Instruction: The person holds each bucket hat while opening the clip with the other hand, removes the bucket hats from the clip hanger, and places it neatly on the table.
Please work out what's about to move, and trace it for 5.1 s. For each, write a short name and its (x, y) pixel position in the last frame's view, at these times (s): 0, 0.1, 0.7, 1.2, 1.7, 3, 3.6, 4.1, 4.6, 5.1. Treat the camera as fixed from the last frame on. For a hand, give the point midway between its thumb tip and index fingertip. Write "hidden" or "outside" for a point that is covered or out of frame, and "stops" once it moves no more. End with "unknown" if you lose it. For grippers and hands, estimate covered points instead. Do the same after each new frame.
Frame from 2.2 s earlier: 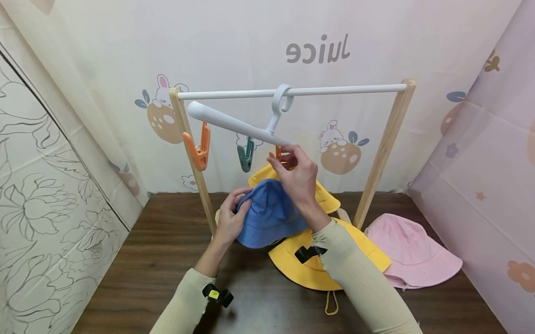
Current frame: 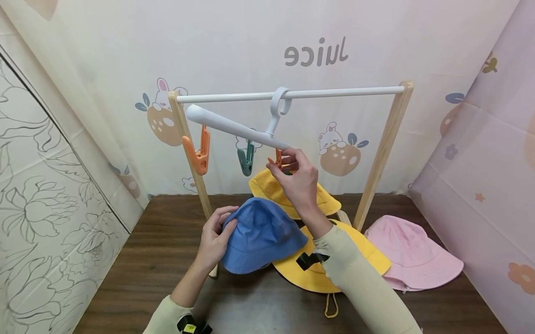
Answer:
blue bucket hat: (260, 235) (260, 236) (260, 238) (259, 241) (258, 242) (249, 250) (248, 253) (247, 255) (246, 255) (243, 252)
white hanger with colored clips: (266, 139) (267, 139) (270, 141) (270, 140) (271, 141) (274, 140) stops
left hand: (244, 215) (244, 216) (243, 218) (241, 220) (239, 221) (231, 229) (229, 231) (232, 234) (230, 233) (228, 230)
right hand: (283, 159) (283, 160) (284, 162) (286, 164) (287, 167) (301, 172) (306, 169) (306, 165) (303, 163) (302, 162)

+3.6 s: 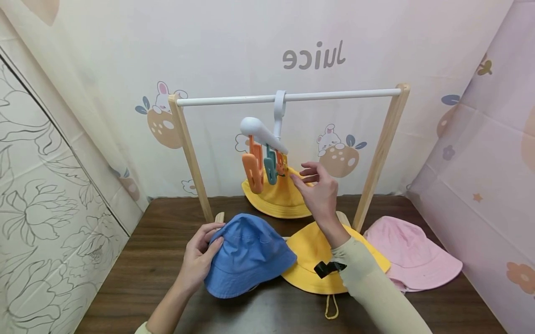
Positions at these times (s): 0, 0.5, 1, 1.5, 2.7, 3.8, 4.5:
blue bucket hat: (247, 254) (247, 257) (246, 256) (243, 254) (237, 254) (235, 261) (237, 266)
left hand: (229, 233) (232, 236) (230, 235) (228, 231) (217, 233) (218, 242) (221, 245)
right hand: (305, 171) (305, 167) (302, 165) (301, 163) (294, 159) (292, 163) (291, 164)

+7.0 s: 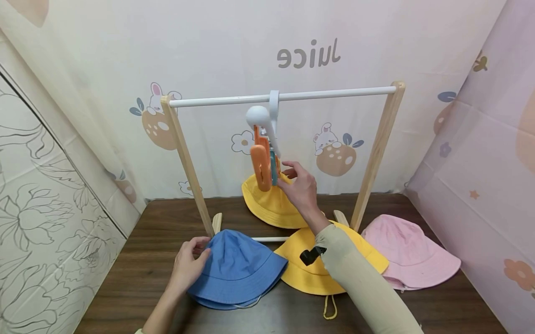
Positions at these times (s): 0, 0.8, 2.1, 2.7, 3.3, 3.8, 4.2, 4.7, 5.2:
yellow bucket hat with green sprout: (278, 201) (278, 201) (278, 201) (278, 201) (278, 201) (278, 201) (278, 201) (278, 201) (273, 212)
white hanger with colored clips: (272, 140) (269, 137) (263, 145) (259, 145) (258, 145) (256, 146) (254, 146) stops
left hand: (216, 247) (219, 246) (243, 232) (253, 223) (261, 214) (265, 208) (266, 204) (270, 198) (272, 190)
right hand: (287, 170) (285, 174) (292, 173) (294, 173) (299, 174) (303, 174) stops

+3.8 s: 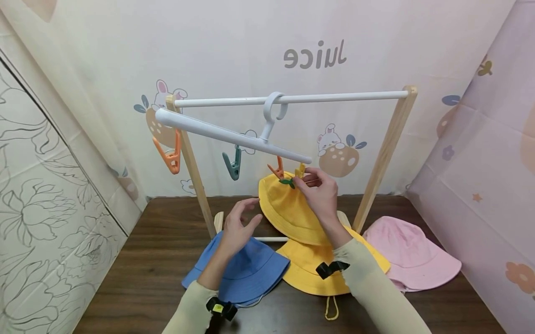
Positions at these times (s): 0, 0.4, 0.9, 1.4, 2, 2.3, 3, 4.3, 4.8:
left hand: (268, 207) (270, 204) (273, 198) (276, 190) (282, 186) (284, 185) (292, 183) (293, 190) (290, 190)

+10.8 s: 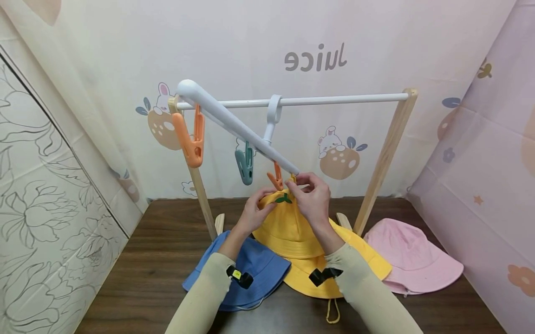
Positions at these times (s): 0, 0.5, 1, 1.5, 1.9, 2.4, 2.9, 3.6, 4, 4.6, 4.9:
left hand: (285, 198) (284, 199) (284, 199) (283, 200) (283, 199) (281, 199) (281, 200) (281, 201) (281, 202) (280, 204) (279, 207)
right hand: (298, 181) (299, 181) (298, 181) (301, 181) (303, 180) (306, 180) (307, 180) (311, 179) (315, 177) (318, 175) (320, 174)

